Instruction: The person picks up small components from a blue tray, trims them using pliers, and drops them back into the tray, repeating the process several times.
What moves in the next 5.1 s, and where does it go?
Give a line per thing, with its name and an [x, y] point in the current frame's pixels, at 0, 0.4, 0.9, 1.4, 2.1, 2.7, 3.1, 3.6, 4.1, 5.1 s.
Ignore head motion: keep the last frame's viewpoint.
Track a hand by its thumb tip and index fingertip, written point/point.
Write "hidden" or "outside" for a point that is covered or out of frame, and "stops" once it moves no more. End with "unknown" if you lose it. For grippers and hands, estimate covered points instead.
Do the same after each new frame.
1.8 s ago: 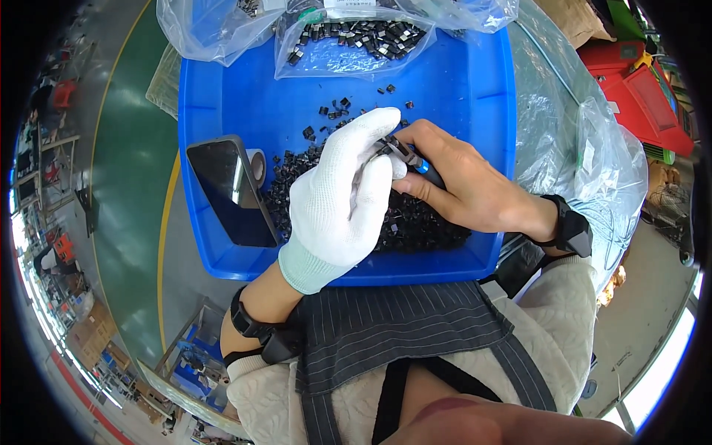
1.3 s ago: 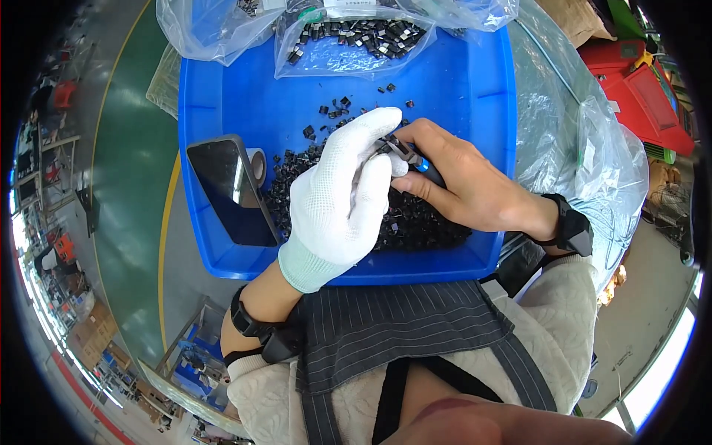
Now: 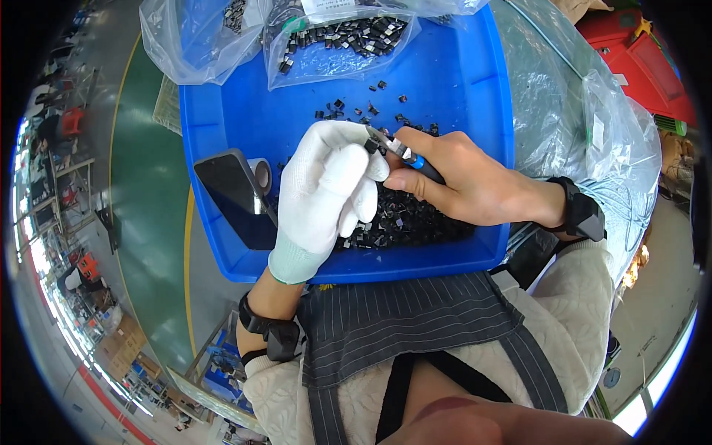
blue and black cutting pliers: [414, 159] [414, 151] [413, 132] [409, 154] [396, 166] [390, 131] [363, 122] [364, 128] [367, 136] [364, 161]
small black and metal connector: [370, 146] [363, 145] [352, 144] [362, 140] [347, 147] hidden hidden hidden hidden hidden
left hand: [354, 147]/[361, 134] [349, 144]/[354, 133] [367, 154]/[355, 137] [351, 151]/[344, 139] [344, 159]/[334, 139] [354, 121]/[351, 114] [328, 120]/[334, 114] [331, 121]/[322, 112] [329, 125]/[346, 108] [320, 154]/[324, 124]
right hand: [392, 180]/[400, 164] [391, 171]/[400, 155] [393, 160]/[401, 148] [400, 178]/[408, 173] [386, 188]/[390, 175] [381, 153]/[389, 144] [359, 145]/[370, 137] [354, 149]/[369, 143] [359, 159]/[367, 148] [365, 172]/[367, 153]

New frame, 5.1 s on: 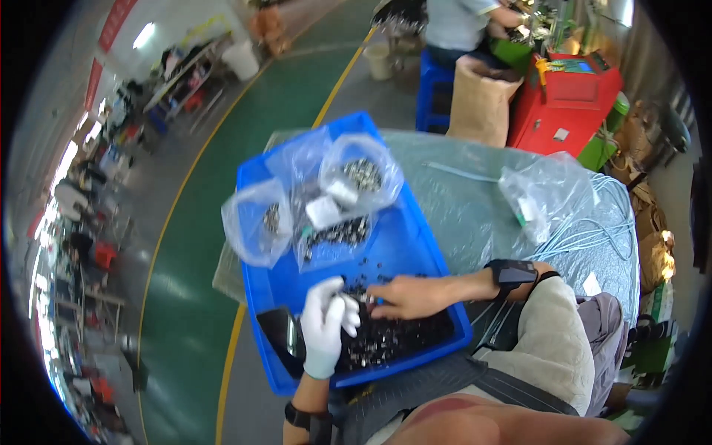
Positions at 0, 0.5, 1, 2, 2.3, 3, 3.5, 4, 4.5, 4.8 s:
blue and black cutting pliers: [375, 300] [393, 287] [397, 293] [403, 300] [393, 301] [385, 279] [398, 291] [409, 298] stops
left hand: [344, 296]/[344, 279] [358, 299]/[354, 275] [362, 301]/[358, 276] [365, 301]/[365, 269] [362, 296]/[363, 273] [347, 293]/[349, 289] [347, 289]/[349, 280] [347, 294]/[342, 281] [348, 292]/[342, 281] [354, 296]/[343, 285]
right hand: [376, 306]/[376, 295] [401, 288]/[384, 274] [409, 292]/[386, 276] [398, 317]/[402, 312] [391, 312]/[395, 302] [380, 297]/[386, 297] [393, 306]/[393, 300] [402, 308]/[398, 294] stops

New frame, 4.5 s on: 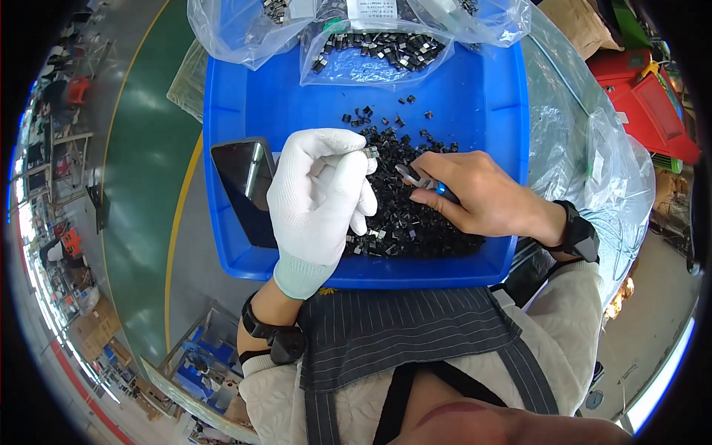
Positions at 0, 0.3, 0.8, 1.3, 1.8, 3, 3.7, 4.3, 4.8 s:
blue and black cutting pliers: [437, 187] [436, 187] [437, 187] [431, 183] [465, 118] [311, 187] [315, 215] [312, 216] [306, 210]
small black and metal connector: [370, 152] [375, 148] [386, 151] hidden hidden hidden hidden hidden hidden
left hand: [360, 160]/[354, 137] [368, 167]/[357, 146] [376, 168]/[373, 156] [360, 165]/[357, 158] outside [349, 46]/[363, 43] [351, 53]/[367, 51] unknown
right hand: [420, 200]/[420, 174] [418, 200]/[418, 175] [420, 199]/[418, 173] [418, 185]/[412, 168] [451, 113]/[454, 99] [311, 203]/[315, 183] [309, 228]/[310, 210] [318, 231]/[315, 211] [311, 221]/[307, 200]

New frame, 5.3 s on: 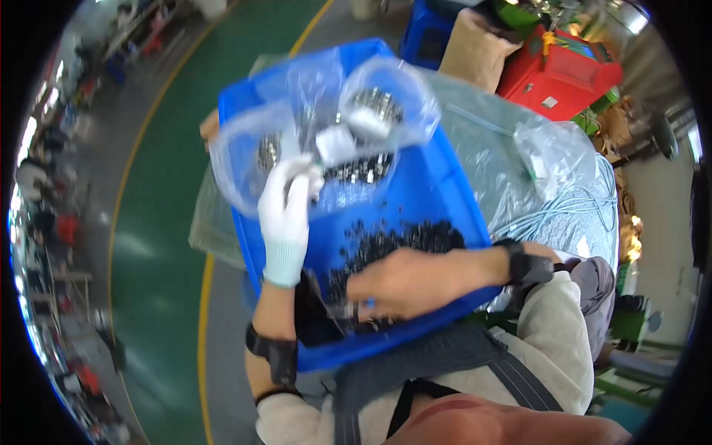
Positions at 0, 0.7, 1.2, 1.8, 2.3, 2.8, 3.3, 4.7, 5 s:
blue and black cutting pliers: [363, 305] [426, 169] [407, 187] [418, 266] [425, 256] [430, 254] [429, 257] stops
small black and metal connector: hidden hidden hidden [387, 231] [400, 239] [408, 244] stops
left hand: [298, 175]/[307, 158] [339, 184]/[335, 176] [336, 193]/[333, 174] [387, 233]/[385, 223] [395, 246]/[391, 227] [403, 253]/[401, 223] [403, 252]/[403, 222] [401, 253]/[411, 229] [401, 254]/[409, 226]
right hand: [366, 308]/[358, 291] [403, 175]/[399, 179] [391, 191]/[389, 191] [402, 275]/[403, 265] [414, 265]/[410, 246] [414, 266]/[410, 244] [417, 266]/[410, 244] [415, 271]/[413, 252] [414, 271]/[411, 251]

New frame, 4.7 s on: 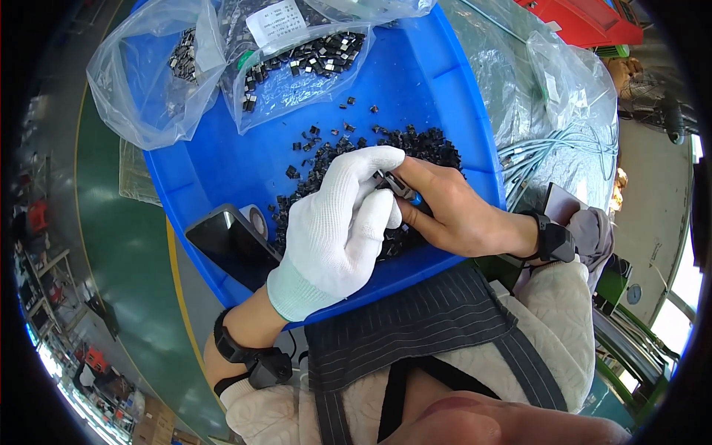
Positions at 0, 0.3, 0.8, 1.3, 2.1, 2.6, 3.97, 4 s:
blue and black cutting pliers: [412, 196] [409, 196] [410, 200] [413, 200] [396, 192] [392, 195] [388, 207] [388, 207]
small black and metal connector: [382, 184] [382, 186] [383, 190] [385, 186] [365, 175] [361, 176] [344, 186] [344, 185]
left hand: [373, 191]/[388, 152] [372, 194]/[386, 148] [374, 195]/[390, 155] [375, 193]/[392, 156] [349, 178]/[388, 151] [346, 177]/[382, 155] [329, 181]/[333, 160] [330, 181]/[333, 160]
right hand: [392, 209]/[389, 181] [391, 210]/[387, 180] [391, 214]/[390, 186] [393, 212]/[388, 179] [381, 212]/[371, 167] [378, 212]/[368, 169] [377, 227]/[375, 208] [377, 226]/[375, 207]

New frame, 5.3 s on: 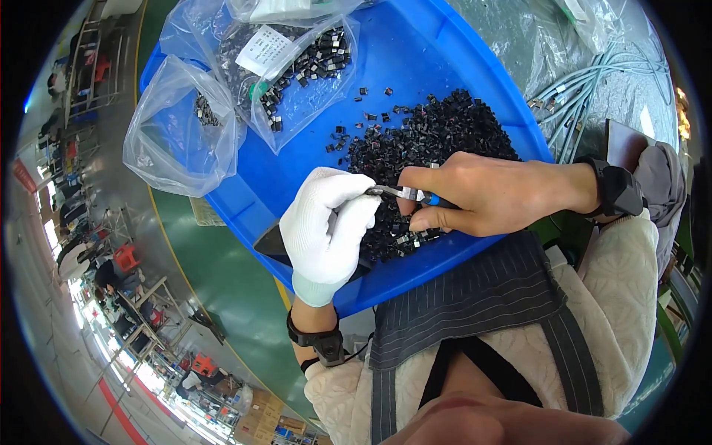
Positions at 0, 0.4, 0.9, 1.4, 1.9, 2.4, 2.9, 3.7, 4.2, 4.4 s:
blue and black cutting pliers: [427, 198] [429, 197] [431, 196] [431, 197] [427, 196] [428, 193] [426, 189] [417, 169] [428, 202] [430, 202]

